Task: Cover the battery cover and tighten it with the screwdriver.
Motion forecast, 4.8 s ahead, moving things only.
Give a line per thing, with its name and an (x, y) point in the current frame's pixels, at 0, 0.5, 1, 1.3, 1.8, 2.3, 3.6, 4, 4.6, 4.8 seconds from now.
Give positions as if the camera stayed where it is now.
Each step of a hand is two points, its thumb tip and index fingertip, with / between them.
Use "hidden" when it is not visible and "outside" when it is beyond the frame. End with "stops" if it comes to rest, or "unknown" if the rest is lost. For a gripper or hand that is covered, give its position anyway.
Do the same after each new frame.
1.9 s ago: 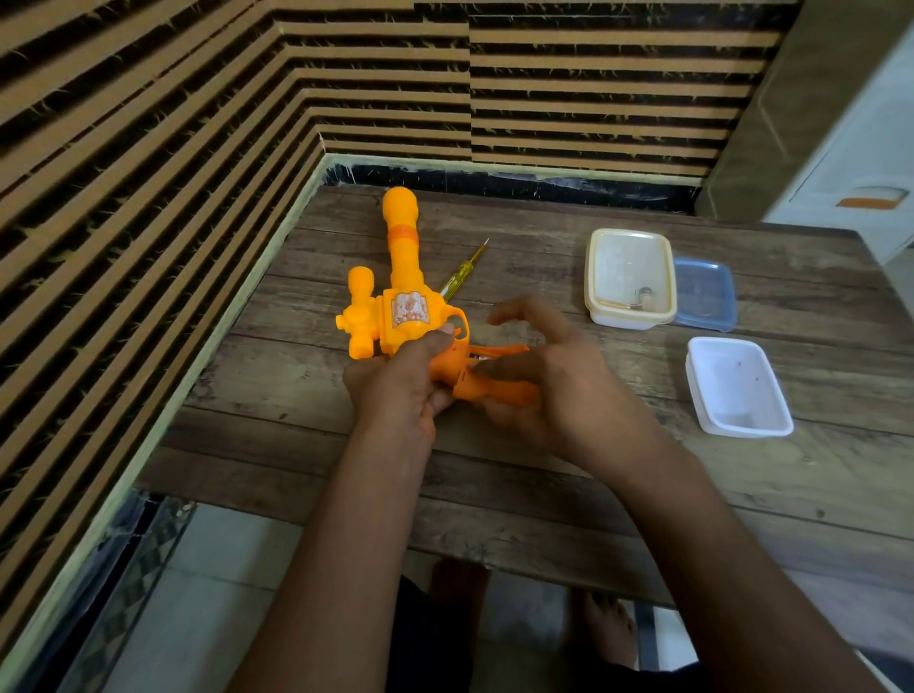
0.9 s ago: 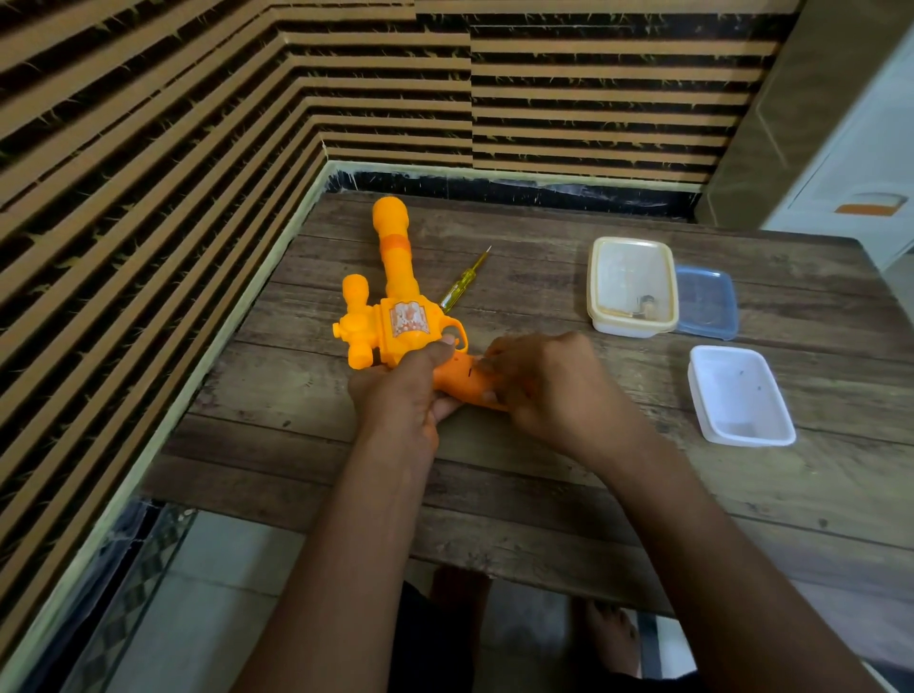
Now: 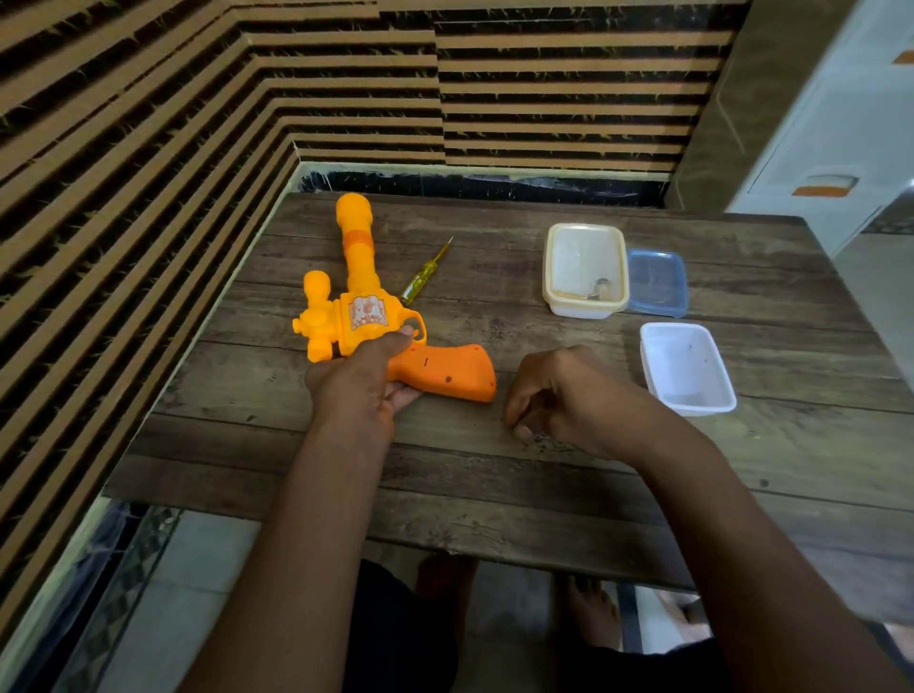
orange and yellow toy gun: (368, 319) (367, 318) (368, 318) (368, 317) (368, 317) (368, 317) (352, 312) (343, 307) (359, 306) (373, 304)
orange battery cover: (457, 372) (458, 371) (445, 371) (441, 372) (441, 370) (454, 367) (439, 374) (428, 369) (443, 372) (454, 369)
yellow screwdriver: (427, 272) (427, 272) (427, 272) (427, 272) (427, 272) (427, 272) (427, 272) (416, 285) (454, 307) (471, 300)
left hand: (416, 327)/(377, 332) (416, 329)/(381, 330) (417, 327)/(384, 327) (418, 329)/(385, 326) (418, 327)/(381, 319) (419, 326)/(382, 324) (398, 323)/(365, 318) (383, 317)/(354, 322) (400, 321)/(371, 321) (415, 318)/(388, 319)
right hand: (532, 429)/(507, 428) (547, 399)/(519, 406) (462, 366)/(455, 370) (463, 372)/(449, 376) (458, 378)/(450, 375) (443, 384)/(449, 355) (463, 323)/(458, 332) (431, 294)/(401, 274) (470, 319)/(452, 296) (489, 318)/(465, 291)

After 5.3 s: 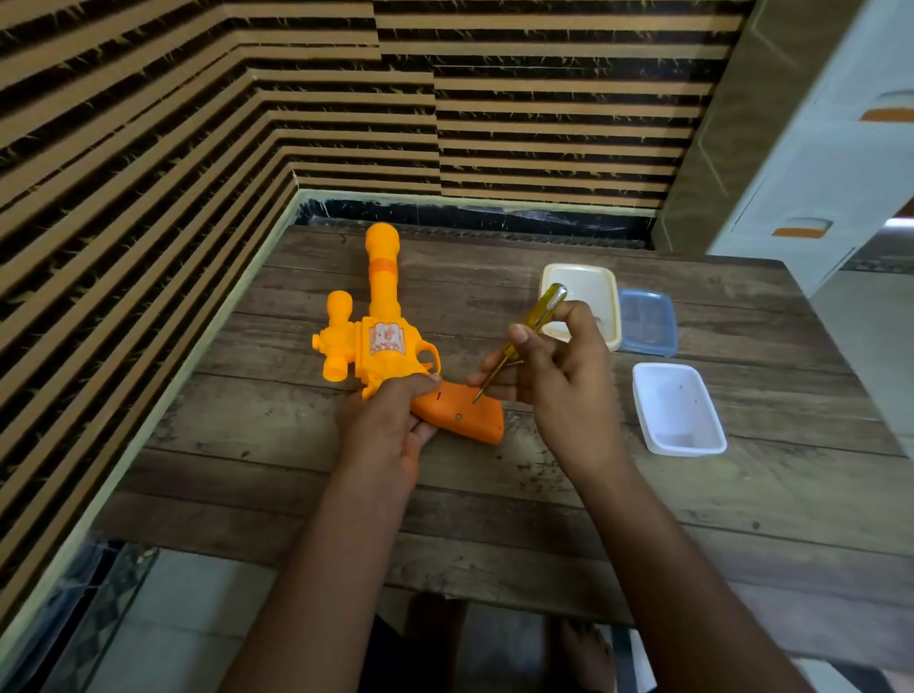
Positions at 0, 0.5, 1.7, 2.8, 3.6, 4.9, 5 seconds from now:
yellow screwdriver: (526, 333) (506, 349) (479, 366) (474, 371) stops
right hand: (523, 326)/(532, 328) (504, 337)/(513, 335) (480, 340)/(478, 315) (478, 346)/(467, 322) (464, 356)/(459, 326) (476, 337)/(459, 319) (482, 342)/(456, 323)

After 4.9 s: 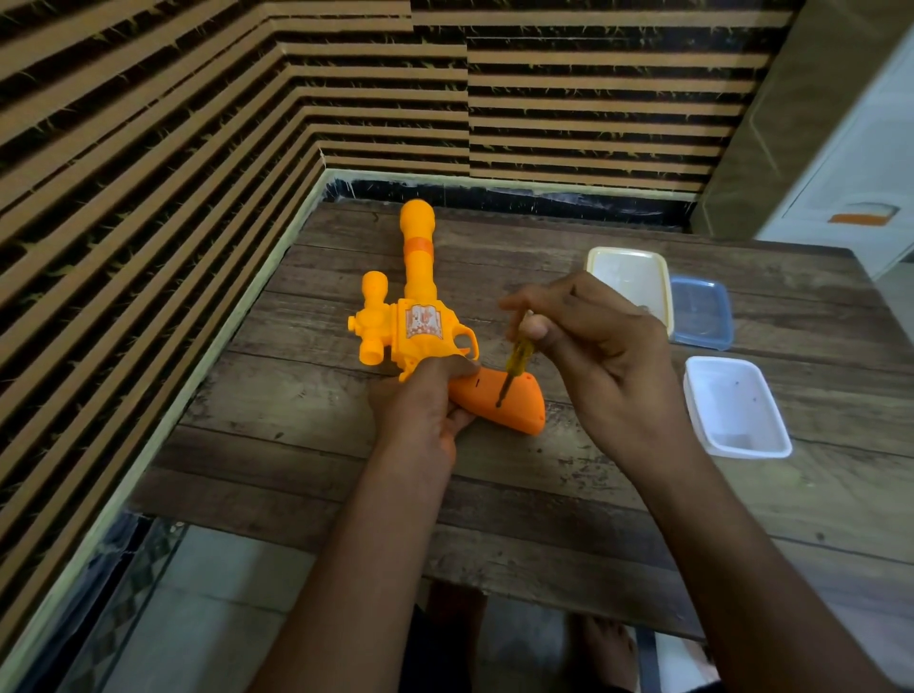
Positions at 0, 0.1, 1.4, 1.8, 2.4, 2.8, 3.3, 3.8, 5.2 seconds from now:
orange and yellow toy gun: (423, 329) (423, 328) (423, 329) (423, 329) (424, 330) (424, 329) (424, 329) (425, 326) (395, 335)
orange battery cover: (508, 399) (509, 398) (508, 399) (508, 399) (508, 399) (509, 400) (500, 400) (507, 398) (468, 408)
yellow screwdriver: (518, 354) (517, 354) (518, 352) (513, 352) (512, 356) (510, 362) (501, 367) (518, 360) (487, 323)
left hand: (475, 366)/(441, 345) (476, 364)/(442, 347) (475, 366)/(445, 346) (474, 365)/(445, 343) (478, 361)/(443, 341) (482, 364)/(451, 342) (475, 362)/(446, 344) (473, 365)/(440, 345) (437, 366)/(395, 377)
right hand: (526, 321)/(507, 301) (531, 326)/(504, 305) (530, 330)/(505, 303) (516, 329)/(492, 300) (520, 333)/(496, 318) (509, 338)/(498, 324) (498, 340)/(485, 320) (529, 343)/(512, 325) (491, 375)/(475, 367)

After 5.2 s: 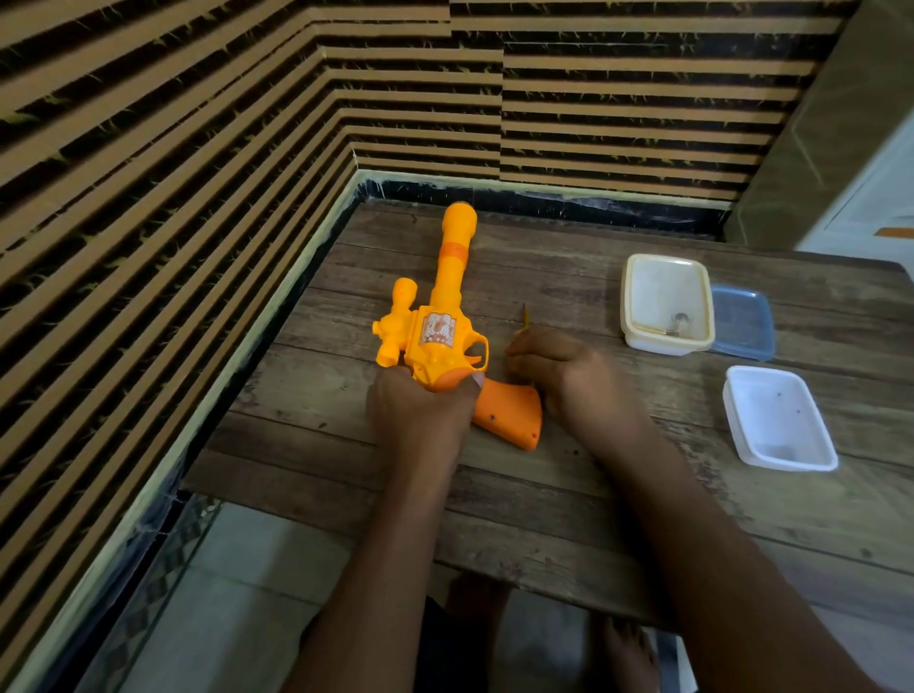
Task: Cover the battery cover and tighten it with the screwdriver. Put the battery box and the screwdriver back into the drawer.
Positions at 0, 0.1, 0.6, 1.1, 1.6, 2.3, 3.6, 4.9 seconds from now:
yellow screwdriver: (526, 327) (526, 327) (527, 348) (527, 348) (527, 348) (527, 348) (527, 348) (629, 328)
small white plastic box: (778, 419) (778, 419) (778, 419) (763, 418) (710, 415) (698, 409) (695, 373) (758, 381)
blue plastic lid: (743, 320) (743, 320) (743, 320) (743, 320) (743, 320) (755, 359) (671, 366) (721, 372)
left hand: (478, 368)/(436, 376) (484, 367)/(427, 369) (490, 345)/(447, 320) (705, 383)/(704, 384) (670, 405)/(668, 400) (661, 395)/(652, 392) (648, 314)/(651, 342) (634, 323)/(649, 336)
right hand: (530, 378)/(513, 370) (530, 387)/(511, 376) (601, 349)/(564, 327) (782, 369)/(781, 333) (761, 370)/(751, 322) (735, 386)/(774, 376) (723, 328)/(695, 355) (826, 300)/(789, 376)

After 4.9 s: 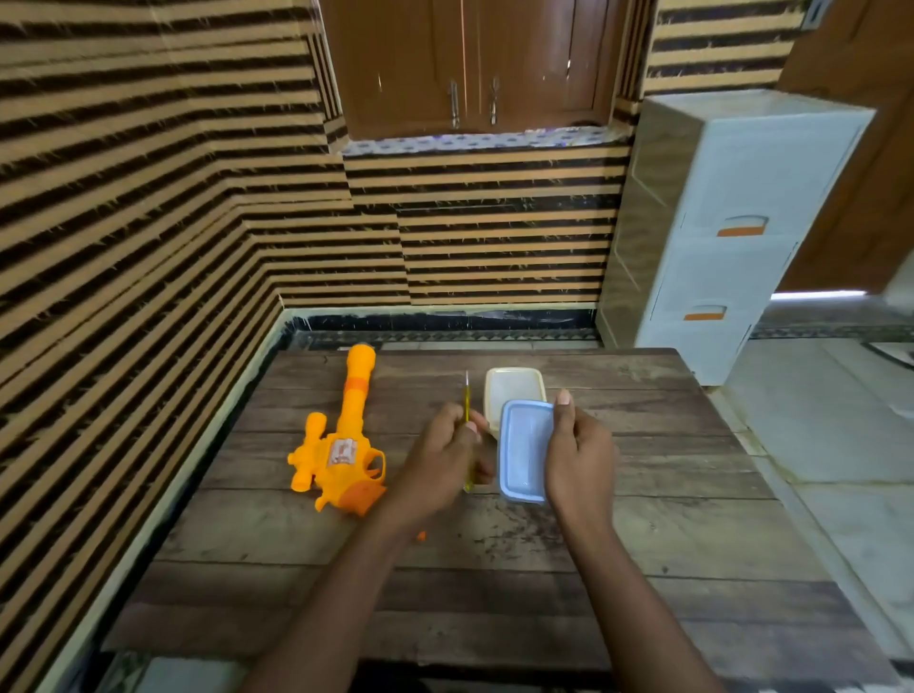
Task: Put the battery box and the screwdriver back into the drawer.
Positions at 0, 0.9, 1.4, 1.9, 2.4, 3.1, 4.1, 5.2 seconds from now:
yellow screwdriver: (467, 429) (432, 350) (455, 95) outside outside outside outside (710, 91)
small white plastic box: (527, 454) (468, 360) (507, 134) outside outside outside outside (742, 102)
blue plastic lid: (527, 450) (468, 354) (509, 114) outside outside outside outside (743, 96)
cream box with batteries: (514, 391) (513, 394) (594, 139) outside outside outside outside (790, 93)
left hand: (466, 425)/(479, 432) (451, 344)/(458, 349) (486, 109)/(498, 116) outside outside outside outside (705, 103)/(705, 110)
right hand: (566, 395)/(554, 447) (530, 388)/(543, 402) (629, 124)/(642, 144) outside outside outside outside (805, 79)/(813, 93)

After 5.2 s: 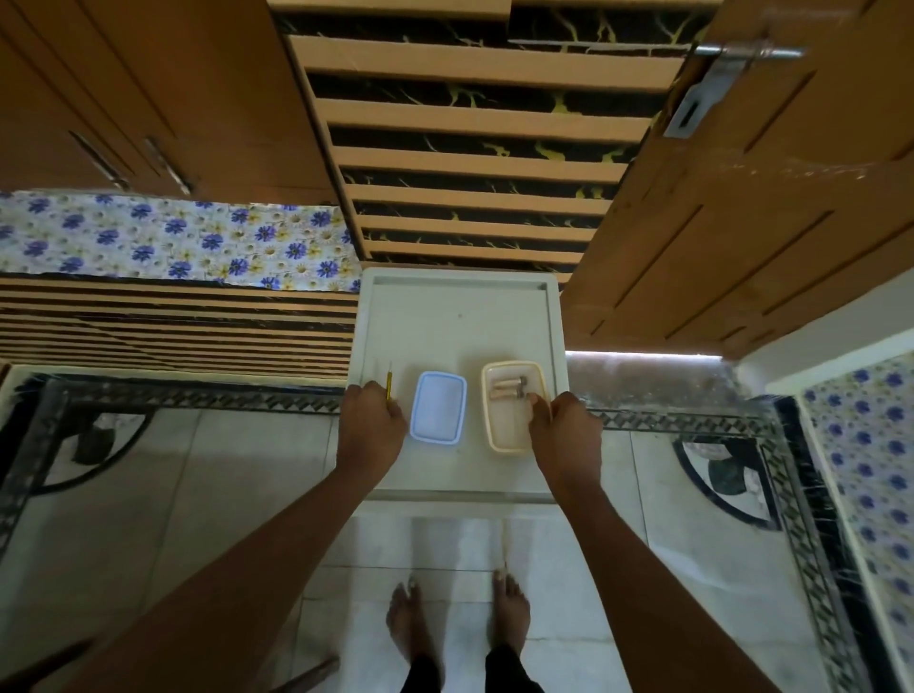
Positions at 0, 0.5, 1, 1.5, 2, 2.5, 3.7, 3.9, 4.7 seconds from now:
yellow screwdriver: (388, 391) (410, 415) stops
small white plastic box: (438, 410) (438, 410) (438, 410) (438, 410) (438, 410) (438, 410) (464, 424) (477, 481) (445, 517)
blue plastic lid: (438, 407) (438, 407) (438, 407) (438, 407) (438, 407) (438, 407) (464, 421) (477, 480) (445, 514)
cream box with batteries: (514, 406) (515, 407) (515, 407) (515, 407) (515, 407) (515, 407) (535, 458) (548, 527) (498, 533)
white drawer flap with orange handle: (452, 519) (452, 519) (452, 519) (468, 505) (454, 595) (457, 541) (456, 528) stops
left hand: (385, 402)/(385, 412) (383, 418)/(369, 419) (375, 497)/(362, 451) (371, 490)/(361, 451) (377, 500)/(362, 459) (379, 496)/(364, 455) (441, 429)/(438, 437) (450, 493)/(454, 491) (429, 531)/(426, 524)
right hand: (537, 393)/(546, 413) (534, 461)/(549, 483) (456, 570)/(458, 552) (461, 565)/(454, 523) outside/(460, 680) (474, 567)/(468, 564) (549, 489)/(559, 483) (565, 568)/(577, 560) (513, 566)/(519, 558)

